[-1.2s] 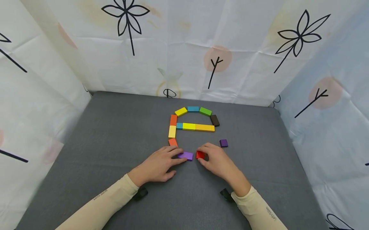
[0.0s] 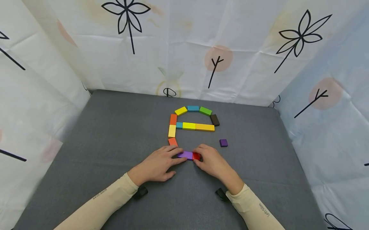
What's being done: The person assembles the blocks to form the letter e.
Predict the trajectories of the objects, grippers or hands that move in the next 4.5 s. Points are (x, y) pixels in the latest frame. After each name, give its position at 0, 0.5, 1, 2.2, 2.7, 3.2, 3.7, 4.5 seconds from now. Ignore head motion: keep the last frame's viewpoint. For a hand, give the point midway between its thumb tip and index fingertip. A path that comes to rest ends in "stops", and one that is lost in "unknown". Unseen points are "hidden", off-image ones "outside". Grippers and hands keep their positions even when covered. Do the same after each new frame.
small dark purple block: (224, 143) (224, 143) (224, 142) (223, 142) (221, 141) (215, 148) (210, 153) (205, 157)
right hand: (192, 158) (192, 158) (216, 142) (223, 143) (220, 143) (214, 150) (208, 156) (202, 160)

